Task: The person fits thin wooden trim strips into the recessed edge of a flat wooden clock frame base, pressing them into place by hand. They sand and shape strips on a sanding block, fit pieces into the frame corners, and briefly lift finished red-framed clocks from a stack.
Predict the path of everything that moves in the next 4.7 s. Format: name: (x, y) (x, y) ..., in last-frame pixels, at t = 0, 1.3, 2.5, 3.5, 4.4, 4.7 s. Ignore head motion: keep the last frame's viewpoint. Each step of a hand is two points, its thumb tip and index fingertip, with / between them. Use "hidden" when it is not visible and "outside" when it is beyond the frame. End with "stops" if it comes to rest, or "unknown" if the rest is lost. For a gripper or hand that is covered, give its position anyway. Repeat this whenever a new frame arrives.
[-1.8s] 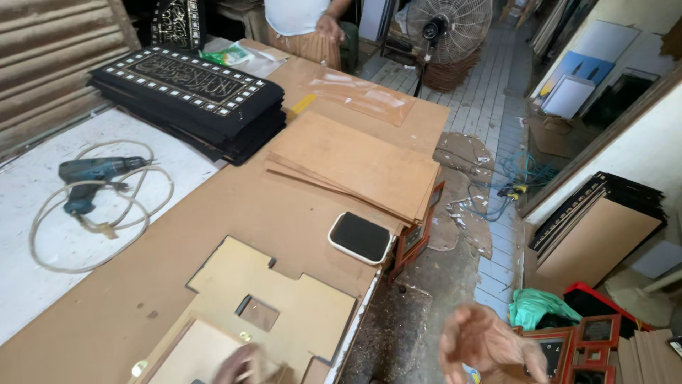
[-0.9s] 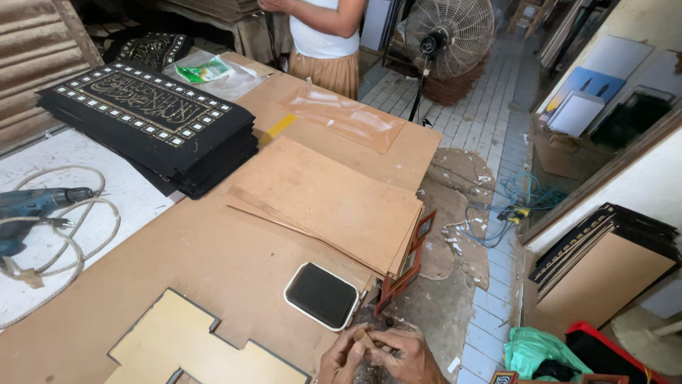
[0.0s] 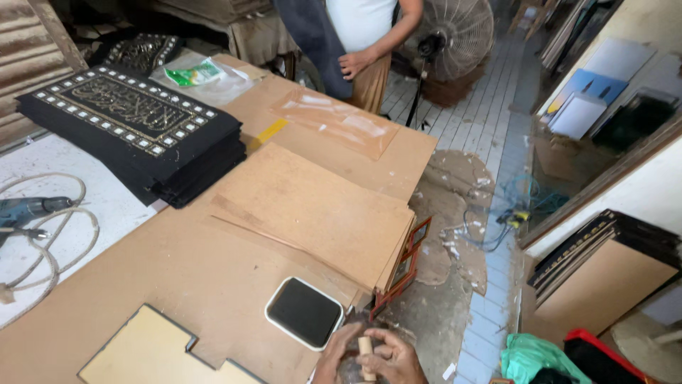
brown paper tape strip: (367, 357) (347, 348) (287, 310) (297, 312) (298, 305) (303, 306)
left hand: (369, 363)/(358, 323) (360, 310)/(363, 324) (289, 307)/(274, 288) (347, 379)/(334, 324) (331, 374)/(309, 306) (348, 373)/(318, 306)
right hand: (365, 358)/(366, 335) (355, 351)/(352, 341) (303, 320)/(306, 314) (365, 345)/(368, 331) outside/(318, 328) (336, 338)/(338, 314)

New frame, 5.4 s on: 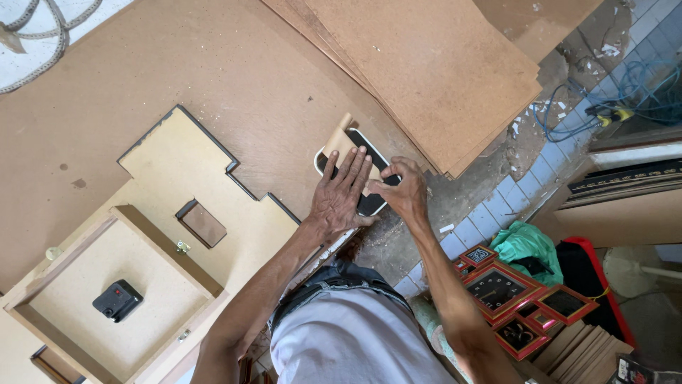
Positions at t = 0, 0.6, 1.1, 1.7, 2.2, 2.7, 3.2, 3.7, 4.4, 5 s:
brown paper tape strip: (350, 153) (349, 156) (377, 184) (396, 211) (399, 215) (374, 204) (359, 164) (359, 172) (389, 210) (404, 222)
left hand: (375, 225)/(366, 157) (373, 228)/(369, 158) (378, 222)/(376, 161) (379, 214)/(379, 170) (377, 184)/(366, 170) (375, 190)/(387, 188) (332, 122)/(305, 110) (370, 225)/(374, 163) (365, 205)/(379, 172) (398, 215)/(376, 160)
right hand: (369, 187)/(384, 179) (373, 188)/(385, 185) (398, 221)/(401, 220) (426, 253)/(424, 254) (420, 249)/(418, 248) (401, 230)/(401, 232) (385, 203)/(386, 205) (388, 210)/(389, 213) (420, 255)/(421, 261) (430, 257)/(430, 260)

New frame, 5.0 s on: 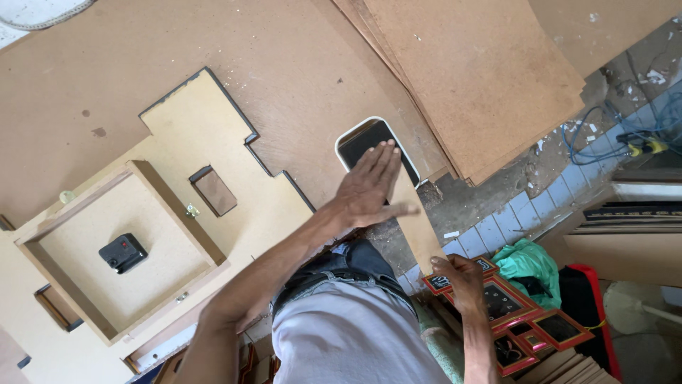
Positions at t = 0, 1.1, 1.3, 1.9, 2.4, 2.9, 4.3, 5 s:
brown paper tape strip: (416, 222) (290, 300) (219, 293) (203, 271) (205, 268) (201, 274) (194, 279) (186, 284)
left hand: (412, 213)/(399, 154) (268, 316)/(266, 308) (177, 330)/(172, 329) (152, 301)/(143, 302) (152, 299)/(141, 299) (146, 306)/(136, 309) (144, 306)/(138, 309) (143, 307)/(118, 307)
right hand: (435, 261)/(435, 264) (317, 292)/(317, 282) (266, 256)/(269, 245) (253, 236)/(261, 224) (255, 235)/(262, 223) (249, 235)/(257, 230) (232, 247)/(219, 227) (216, 251)/(213, 239)

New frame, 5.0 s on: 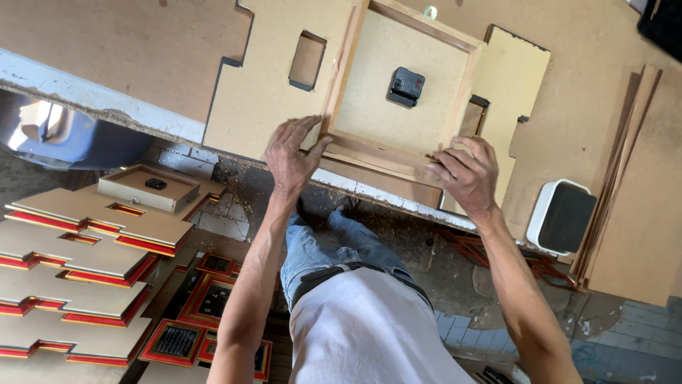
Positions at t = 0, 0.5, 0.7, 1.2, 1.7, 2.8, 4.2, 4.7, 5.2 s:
left hand: (333, 137)/(321, 117) (339, 145)/(342, 131) (346, 148)/(344, 133) (355, 146)/(343, 130) (341, 143)/(344, 125) (332, 146)/(340, 131) (386, 197)/(381, 161) (377, 185)/(369, 155) (336, 144)/(340, 129)
right hand: (418, 161)/(429, 152) (402, 163)/(411, 154) (420, 168)/(423, 159) (394, 163)/(407, 154) (409, 161)/(417, 156) (426, 171)/(422, 161) (402, 210)/(411, 181) (392, 202)/(401, 177) (385, 190)/(382, 173)

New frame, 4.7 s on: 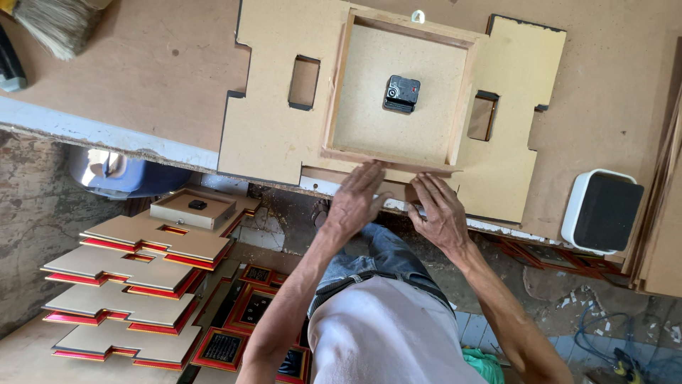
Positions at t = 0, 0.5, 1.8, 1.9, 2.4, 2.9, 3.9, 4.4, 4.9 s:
left hand: (391, 191)/(380, 162) (344, 155)/(346, 140) (320, 149)/(319, 142) (318, 151)/(319, 146) (397, 169)/(398, 146) (430, 177)/(432, 152) (437, 156)/(426, 140) (425, 174)/(428, 165) (441, 177)/(445, 165)
right hand: (409, 207)/(415, 181) (400, 195)/(394, 178) (432, 203)/(433, 182) (438, 194)/(437, 178) (439, 200)/(443, 186) (441, 200)/(445, 183) (434, 199)/(439, 181) (429, 167)/(440, 180) (515, 190)/(525, 174)

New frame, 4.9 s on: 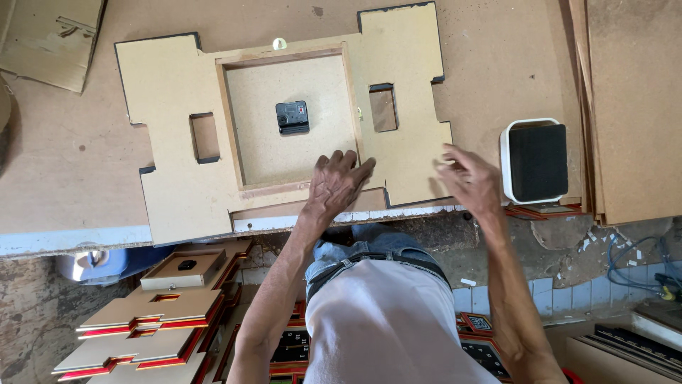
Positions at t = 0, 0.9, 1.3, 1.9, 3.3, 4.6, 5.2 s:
brown paper tape strip: (300, 188) (297, 188) (297, 188) hidden (278, 141) (244, 105) hidden
wooden clock frame base: (292, 119) (292, 119) (292, 119) (292, 119) (304, 86) (298, 93) (298, 93)
second brown paper tape strip, rolled: hidden hidden hidden hidden hidden (69, 29) (467, 243)
left hand: (368, 175)/(368, 163) (361, 150)/(353, 124) (357, 139)/(356, 113) (357, 134)/(342, 111) (273, 60)/(243, 40) (115, 78)/(120, 57) (447, 247)/(456, 236)
right hand: (444, 164)/(447, 145) (377, 180)/(380, 167) (353, 163)/(363, 171) (357, 172)/(362, 170) (304, 174)/(312, 154) (322, 236)/(330, 209) (463, 253)/(486, 228)

